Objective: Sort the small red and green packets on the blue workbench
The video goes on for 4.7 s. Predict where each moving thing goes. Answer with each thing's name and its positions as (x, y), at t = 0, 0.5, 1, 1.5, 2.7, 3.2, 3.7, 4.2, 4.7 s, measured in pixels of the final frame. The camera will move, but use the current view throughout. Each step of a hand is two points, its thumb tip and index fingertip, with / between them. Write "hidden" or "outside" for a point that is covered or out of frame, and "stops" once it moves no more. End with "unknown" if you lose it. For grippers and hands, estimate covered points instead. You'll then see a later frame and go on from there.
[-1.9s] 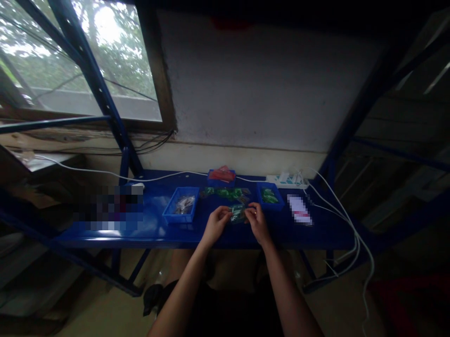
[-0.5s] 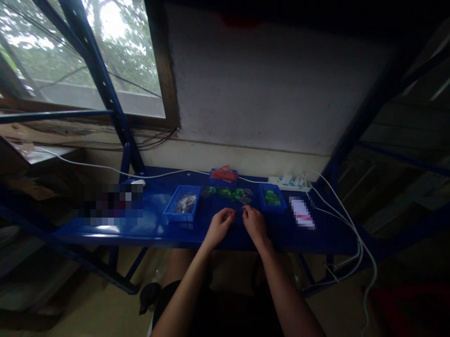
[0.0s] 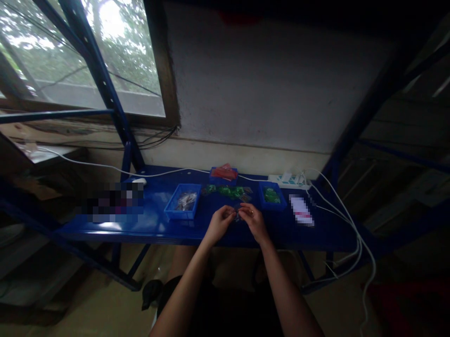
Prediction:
left hand: (237, 213)/(235, 212) (235, 210)/(232, 206) (241, 215)/(239, 216) (237, 212)/(236, 216) (239, 215)/(238, 219) (238, 217)/(236, 220) (237, 217)/(232, 221) (236, 212)/(233, 216) (235, 209)/(234, 213)
right hand: (240, 210)/(240, 205) (235, 215)/(235, 216) (240, 212)/(239, 207) (239, 211)/(237, 212) (239, 212)/(237, 214) (237, 214)/(236, 217) (237, 214)/(235, 218) (239, 212)/(237, 215) (240, 210)/(238, 213)

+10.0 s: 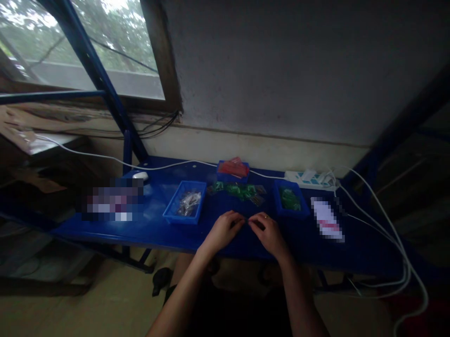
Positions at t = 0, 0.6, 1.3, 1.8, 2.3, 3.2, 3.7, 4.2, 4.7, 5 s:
small clear plastic packet: (247, 220) (247, 219) (244, 219) (232, 204) hidden hidden hidden hidden hidden hidden
small clear plastic packet: (258, 200) (258, 200) (258, 200) (258, 200) (258, 200) (258, 200) (252, 209) (245, 215) (243, 221) (243, 224)
left hand: (244, 220)/(246, 223) (240, 215)/(240, 227) (242, 220)/(241, 224) (228, 208)/(228, 209) (188, 197)/(186, 193) (242, 231)/(247, 223) (239, 223)/(244, 222) (241, 220)/(241, 223) (241, 225)/(241, 227) (241, 227)/(242, 229)
right hand: (250, 221)/(247, 224) (254, 223)/(250, 219) (250, 223)/(244, 223) (249, 224)/(243, 224) (252, 221)/(246, 219) (252, 215)/(250, 207) (251, 213)/(248, 206) (247, 223)/(243, 223) (245, 226)/(243, 224) (244, 229)/(241, 228)

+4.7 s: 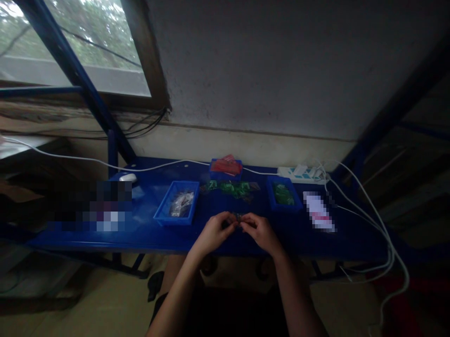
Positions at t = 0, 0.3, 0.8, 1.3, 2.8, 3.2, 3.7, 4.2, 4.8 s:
small clear plastic packet: (238, 219) (238, 222) (239, 227) (237, 227) (240, 225) (239, 228) (239, 234) (240, 234) (239, 228)
left hand: (236, 222)/(236, 225) (236, 224)/(237, 227) (234, 231)/(238, 232) (233, 232)/(234, 233) (238, 225)/(239, 230) stops
right hand: (240, 223)/(238, 221) (239, 227)/(237, 225) (238, 232)/(241, 236) (237, 232)/(237, 234) (240, 228)/(244, 236) (240, 229)/(241, 231) (240, 228)/(239, 228) stops

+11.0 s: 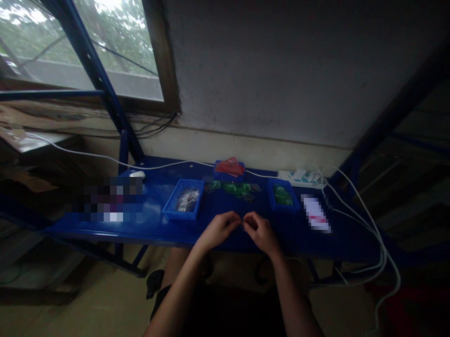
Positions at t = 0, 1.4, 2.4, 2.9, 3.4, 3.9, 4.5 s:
small clear plastic packet: (243, 220) (241, 217) (241, 216) (214, 200) hidden hidden hidden
left hand: (241, 220)/(242, 224) (239, 218)/(239, 223) (236, 220)/(238, 222) (215, 201)/(215, 205) (235, 217)/(237, 212) (239, 228)/(244, 222) (235, 221)/(239, 219)
right hand: (244, 222)/(244, 222) (246, 222)/(242, 221) (248, 218)/(244, 218) (248, 218)/(242, 215) (247, 219)/(241, 219) (244, 219)/(241, 209) (244, 210)/(243, 203)

